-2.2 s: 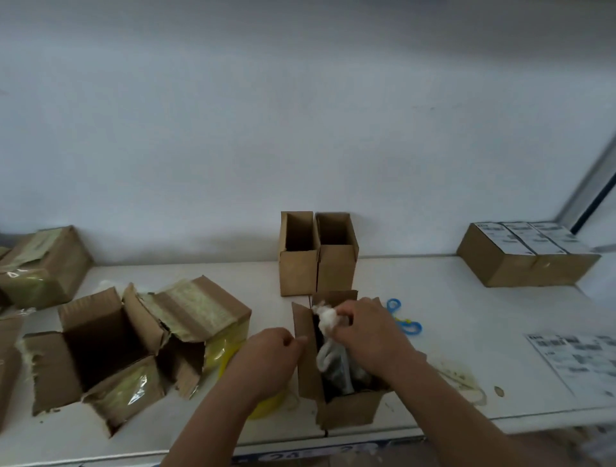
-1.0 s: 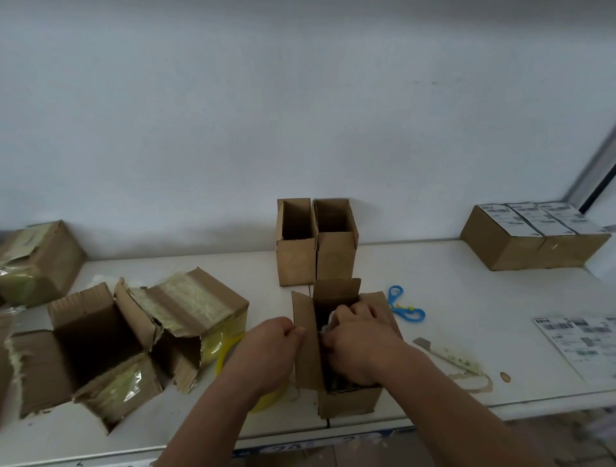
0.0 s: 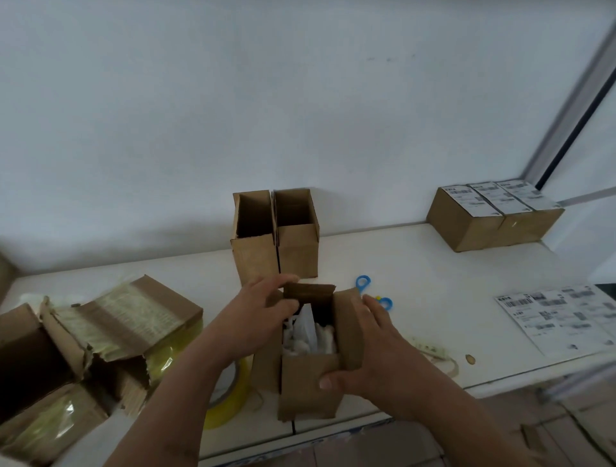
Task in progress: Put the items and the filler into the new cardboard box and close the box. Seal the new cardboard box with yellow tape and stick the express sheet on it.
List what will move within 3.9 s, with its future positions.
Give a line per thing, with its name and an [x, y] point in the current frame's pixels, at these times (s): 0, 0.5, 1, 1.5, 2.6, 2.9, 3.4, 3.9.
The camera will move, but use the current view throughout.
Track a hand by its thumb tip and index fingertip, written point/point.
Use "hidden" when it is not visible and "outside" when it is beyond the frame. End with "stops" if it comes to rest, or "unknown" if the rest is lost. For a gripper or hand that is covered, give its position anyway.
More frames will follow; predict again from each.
small new cardboard box: [310, 361] [309, 359] [307, 361] [303, 359] [300, 369] [300, 380] stops
yellow tape roll: [214, 387] [214, 387] [214, 387] [214, 387] [211, 381] [219, 367] [297, 314] [326, 333]
left hand: [296, 298]/[303, 278] [302, 281]/[306, 300] [269, 285]/[275, 276] [283, 297]/[284, 296] [246, 360]/[235, 368] [240, 382]/[220, 398] [280, 328]/[270, 313] [305, 253]/[314, 264]
right hand: [318, 383]/[339, 292] [306, 375]/[332, 289] [312, 353]/[314, 307] [312, 342]/[334, 312] [315, 327]/[315, 307] [318, 318]/[323, 292] [310, 314]/[288, 323] [309, 306]/[303, 314]

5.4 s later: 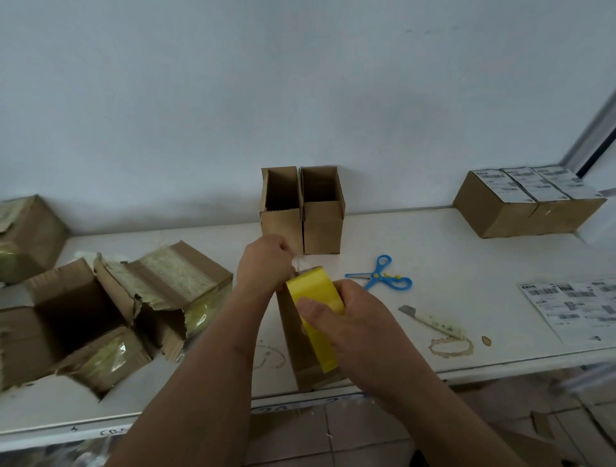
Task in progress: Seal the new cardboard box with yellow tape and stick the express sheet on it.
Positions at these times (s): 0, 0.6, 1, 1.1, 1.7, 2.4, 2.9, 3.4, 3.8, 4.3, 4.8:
small new cardboard box: [310, 337] [311, 336] [311, 336] [310, 336] [313, 328] [320, 337] [318, 326] [316, 314] [317, 296] stops
yellow tape roll: [319, 318] [318, 316] [318, 322] [329, 341] [354, 400] [353, 439] [346, 438] [338, 430] [335, 397] [339, 407] [344, 406]
left hand: [283, 250]/[290, 256] [293, 271]/[292, 265] [320, 286]/[305, 281] [327, 272]/[309, 282] [322, 266]/[314, 261] [343, 273]/[322, 279] [361, 350]/[320, 283] [350, 347]/[320, 282] [350, 321]/[322, 266] [331, 343]/[329, 374] [333, 353]/[335, 359]
right hand: [300, 291]/[313, 298] [300, 285]/[309, 290] [309, 284]/[310, 297] [323, 291]/[322, 316] [340, 342]/[333, 366] [340, 400]/[345, 421] [337, 404]/[335, 413] [328, 384]/[326, 395] [330, 358]/[324, 373] [331, 368]/[326, 384] [439, 330]/[438, 320]

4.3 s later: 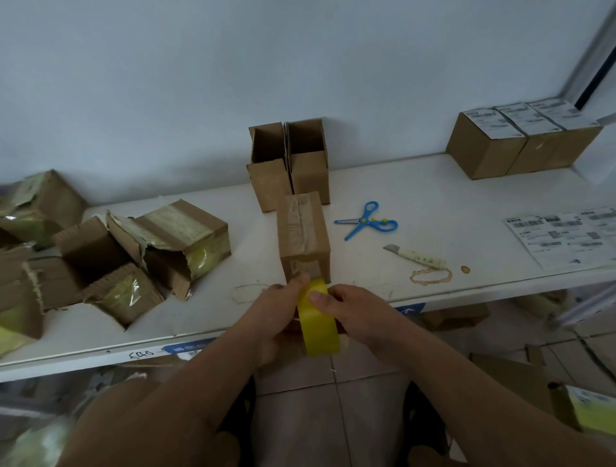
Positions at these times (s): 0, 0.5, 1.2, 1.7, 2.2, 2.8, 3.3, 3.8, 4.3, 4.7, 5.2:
small new cardboard box: [303, 236] [303, 236] [303, 236] [303, 236] [303, 236] [300, 232] [293, 224] stops
yellow tape roll: [318, 319] [322, 319] [322, 317] [315, 316] [307, 317] [284, 323] [277, 303] [281, 301] [282, 298] stops
pale utility knife: [416, 256] [414, 257] [350, 270] [381, 260] [379, 260] stops
left hand: [310, 269]/[313, 298] [314, 278]/[315, 283] [310, 281]/[314, 281] [303, 275]/[307, 276] [304, 271]/[305, 273] [284, 271]/[291, 276] [267, 260]/[277, 262] [270, 262]/[264, 239] [274, 265]/[282, 260] [269, 259]/[276, 262] [278, 265]/[285, 264]
right hand: [308, 286]/[307, 303] [419, 262]/[420, 254] [340, 265]/[329, 257] [375, 255]/[369, 251] [340, 236]/[343, 216] [301, 259]/[301, 231] [278, 274]/[286, 249] [287, 263]/[284, 263] [294, 257]/[287, 261] [280, 264]/[285, 241] [288, 262]/[284, 261]

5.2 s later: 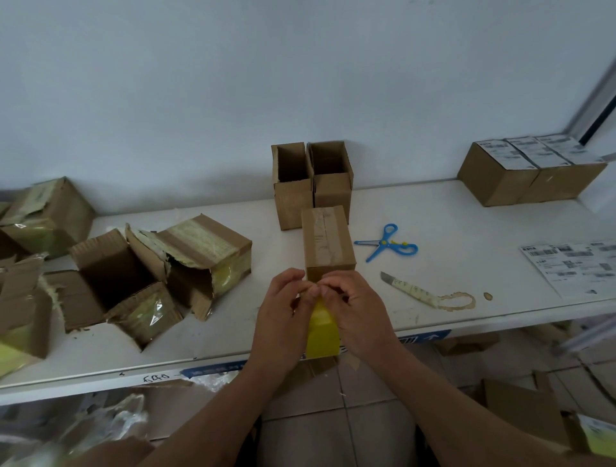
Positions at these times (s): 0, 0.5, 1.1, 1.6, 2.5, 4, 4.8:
small new cardboard box: [328, 246] [328, 246] [323, 245] [328, 278] [336, 283] [338, 274] [338, 274]
yellow tape roll: [322, 323] [253, 308] [246, 301] stops
white express label: [554, 272] [554, 272] [554, 272] [554, 272] [554, 272] [511, 257] [350, 252]
left hand: [313, 288]/[318, 287] [273, 282]/[280, 282] [309, 218]/[301, 215] [341, 225]/[321, 221] [360, 217]/[350, 218] [473, 248]/[457, 245] [321, 272]/[303, 250]
right hand: [322, 285]/[317, 284] [338, 256]/[344, 247] [314, 271]/[348, 222] [324, 308]/[343, 253] [388, 297]/[389, 274] [533, 249]/[533, 251] [371, 246]/[371, 250]

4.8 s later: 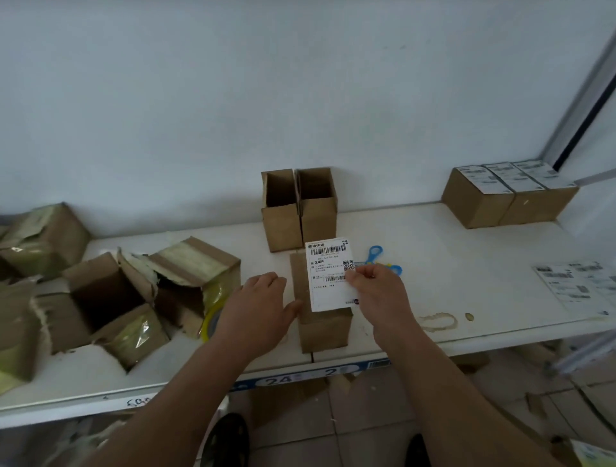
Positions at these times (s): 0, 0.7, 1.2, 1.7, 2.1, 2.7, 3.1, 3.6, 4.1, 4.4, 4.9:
small new cardboard box: [321, 303] [321, 304] [320, 303] [320, 301] [322, 300] [321, 298] [321, 300] [322, 299] [321, 298] [322, 302] [341, 287]
white express label: [331, 274] [319, 282] [318, 283] [319, 284] [320, 284] [321, 284] [322, 284] [322, 283] [321, 282] [321, 285] [344, 277]
left hand: [302, 293]/[286, 272] [303, 296]/[297, 278] [304, 297]/[296, 278] [316, 299]/[298, 282] [312, 302]/[299, 305] [311, 299]/[298, 308] [312, 296]/[304, 313] [312, 282]/[306, 303] [313, 286]/[307, 306] [315, 297]/[308, 319] [338, 329]/[329, 295]
right hand: [350, 268]/[350, 272] [337, 271]/[340, 275] [338, 275]/[342, 278] [330, 271]/[341, 250] [289, 258]/[309, 258] [310, 243]/[333, 234] [326, 272]/[333, 286] [298, 249]/[335, 248] [310, 256]/[339, 255] [319, 272]/[328, 286] [343, 290]/[344, 285]

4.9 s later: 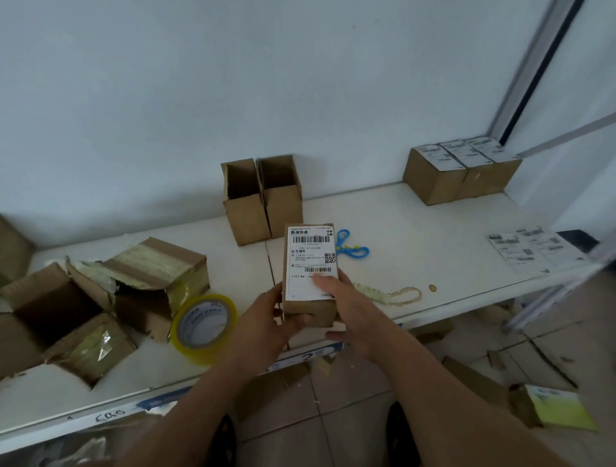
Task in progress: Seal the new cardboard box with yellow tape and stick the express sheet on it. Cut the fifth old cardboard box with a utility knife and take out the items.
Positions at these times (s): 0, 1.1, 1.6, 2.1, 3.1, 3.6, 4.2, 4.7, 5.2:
small new cardboard box: [310, 272] [407, 184] [408, 176] stops
white express label: [311, 262] [408, 170] [412, 163] stops
old taped cardboard box: [13, 248] [13, 248] [13, 248] [13, 248] [13, 248] [11, 242] [10, 235] [188, 189] [312, 273]
left hand: [311, 313]/[300, 281] [412, 202]/[401, 202] [415, 194]/[404, 197] [350, 224]/[339, 225] outside unknown
right hand: [314, 275]/[314, 270] [427, 173]/[428, 188] [431, 161]/[423, 186] [375, 226]/[378, 227] outside unknown

